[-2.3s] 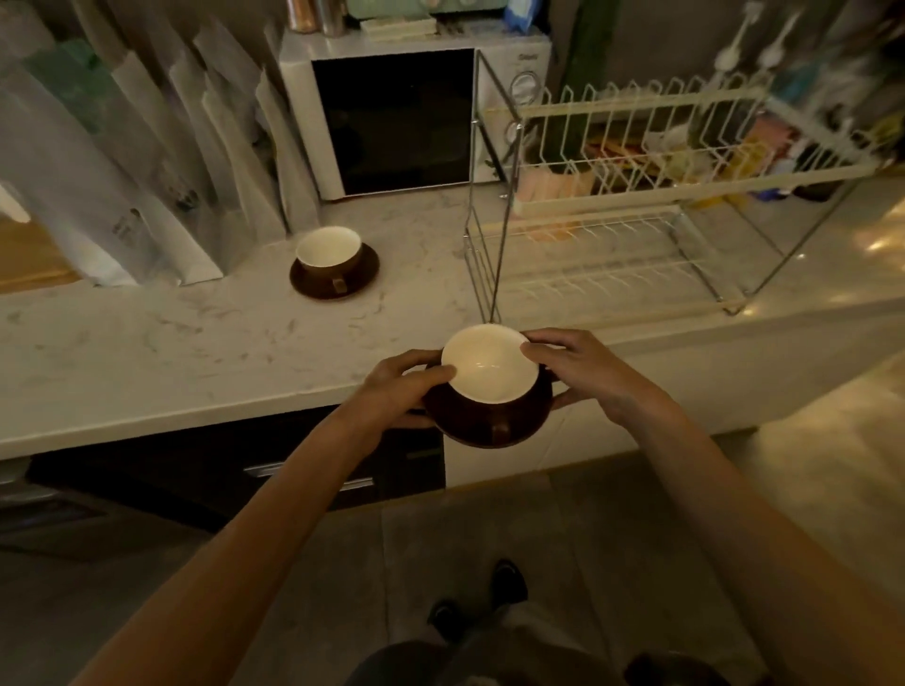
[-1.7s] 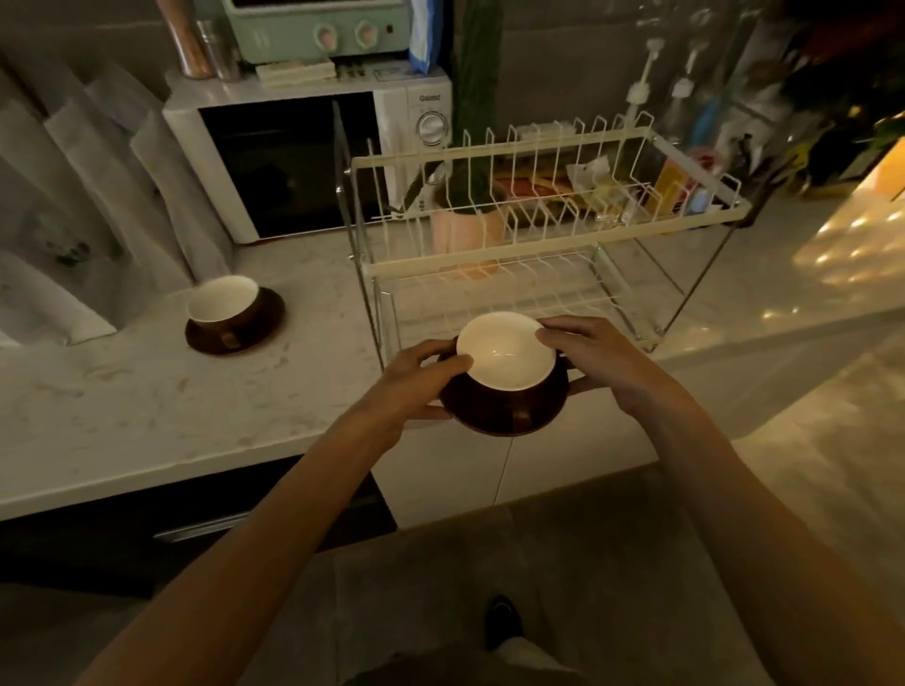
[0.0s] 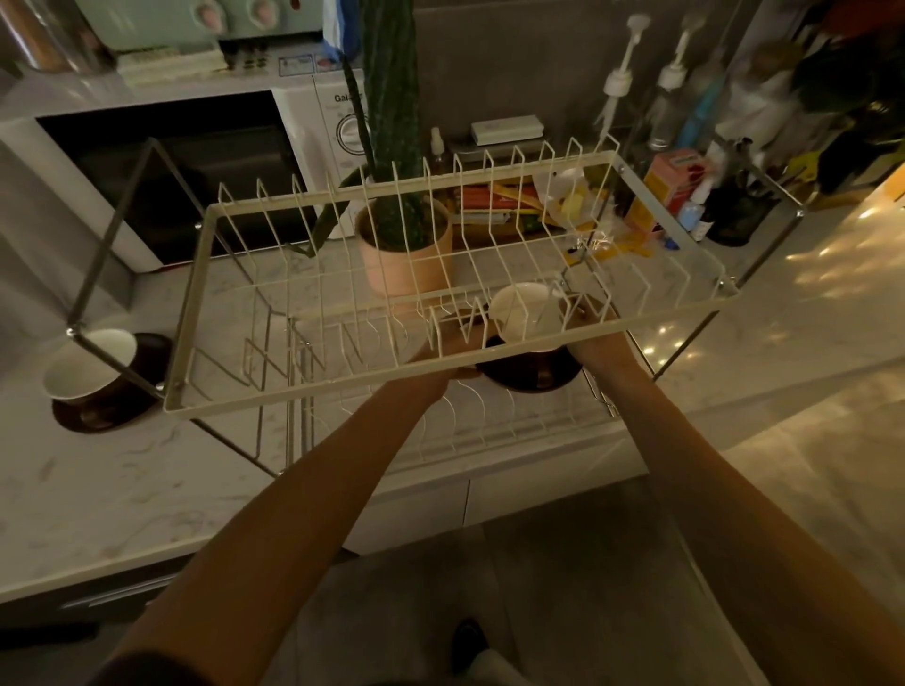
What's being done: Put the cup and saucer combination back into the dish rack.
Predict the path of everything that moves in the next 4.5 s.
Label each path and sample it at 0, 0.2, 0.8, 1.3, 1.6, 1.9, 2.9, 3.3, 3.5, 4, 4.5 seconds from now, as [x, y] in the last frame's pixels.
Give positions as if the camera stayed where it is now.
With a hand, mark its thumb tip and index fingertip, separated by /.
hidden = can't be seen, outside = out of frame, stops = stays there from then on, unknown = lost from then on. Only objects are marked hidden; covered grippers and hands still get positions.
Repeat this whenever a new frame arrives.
brown cup and saucer: [527, 337] [529, 334] [543, 324] stops
brown cup and saucer: [105, 378] [105, 378] [105, 378] [105, 378] [105, 378] [105, 378] [105, 378] [106, 378] [105, 385] [86, 411] [59, 467]
left hand: [486, 346]/[480, 334] [474, 337]/[468, 326] [393, 423]/[394, 393] [149, 588]/[179, 508] outside/[12, 517] outside [38, 358]/[53, 357] [32, 362]/[57, 356] [32, 369]/[54, 362] [5, 394]/[32, 383] outside
right hand: [563, 314]/[556, 323] [558, 307]/[561, 314] [418, 368]/[425, 350] [185, 559]/[209, 491] [48, 536]/[107, 466] [50, 466]/[93, 396] [112, 333]/[137, 327] [128, 335]/[136, 331] [127, 340]/[136, 338] [108, 362]/[121, 356] [81, 411]/[98, 396]

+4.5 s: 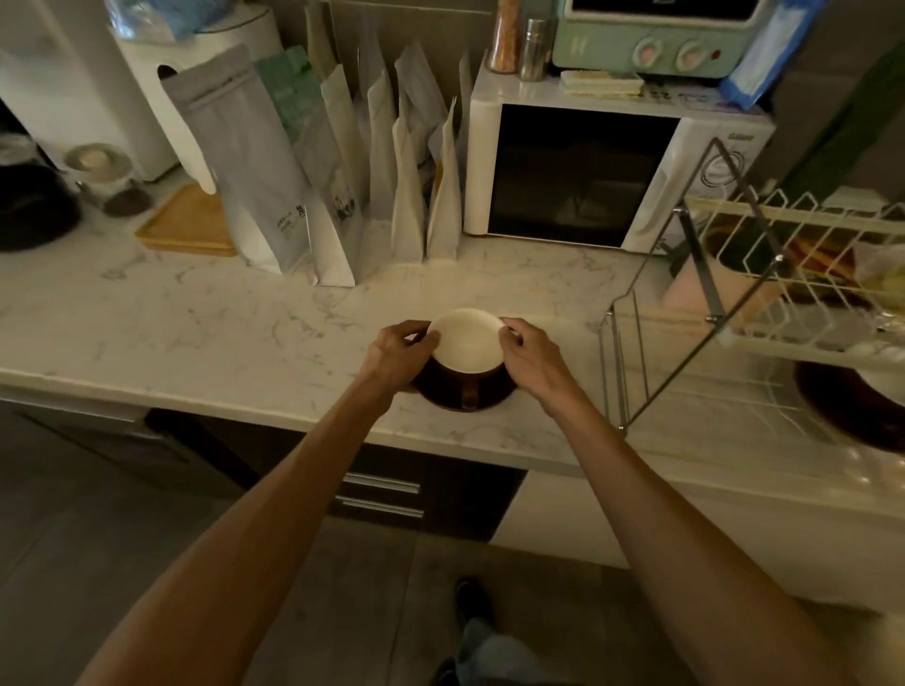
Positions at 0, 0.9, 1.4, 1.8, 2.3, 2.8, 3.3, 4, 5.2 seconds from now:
brown cup and saucer: [467, 359] [561, 466] [674, 498] [747, 473] [737, 418] [713, 389] [700, 375] [722, 375] [715, 374]
left hand: [436, 331]/[436, 323] [532, 442]/[520, 423] [657, 476]/[639, 455] [734, 446]/[711, 423] [719, 380]/[706, 366] [694, 354]/[683, 345] [681, 340]/[679, 341] [749, 347]/[714, 318] [875, 380]/[844, 375]
right hand: [505, 324]/[497, 318] [614, 427]/[590, 412] [731, 460]/[706, 444] [812, 437]/[789, 423] [803, 392]/[776, 378] [773, 364]/[753, 351] [754, 352]/[737, 343] [794, 360]/[777, 359] outside

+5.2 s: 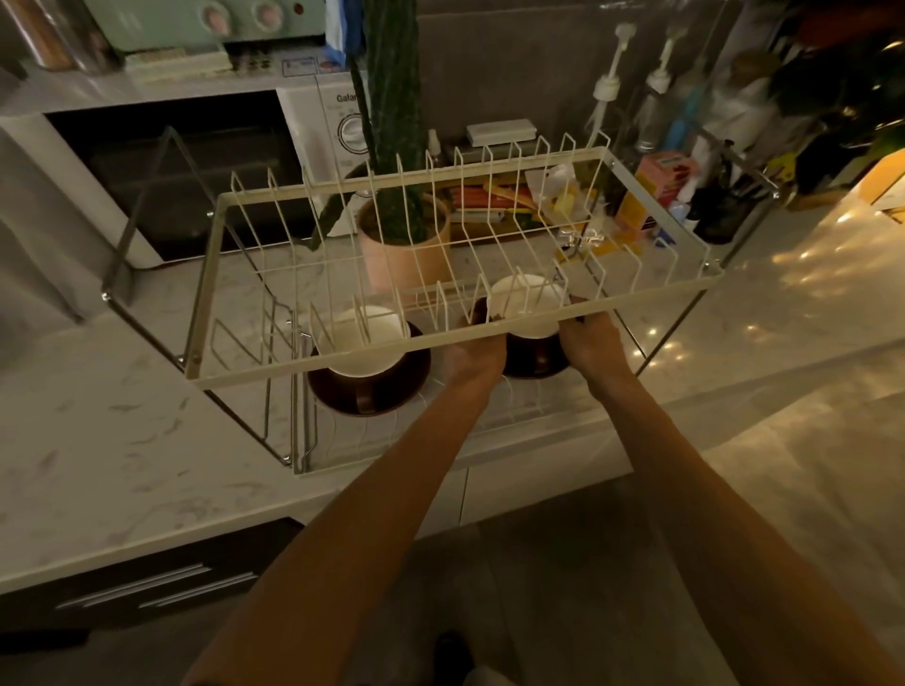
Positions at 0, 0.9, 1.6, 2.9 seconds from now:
brown cup and saucer: [529, 325] [512, 339] stops
left hand: [501, 316]/[492, 316] [482, 327]/[477, 314] [324, 353]/[303, 343] [341, 371]/[322, 354]
right hand: [561, 305]/[553, 316] [529, 308]/[543, 280] [393, 330]/[398, 321] [405, 338]/[407, 340]

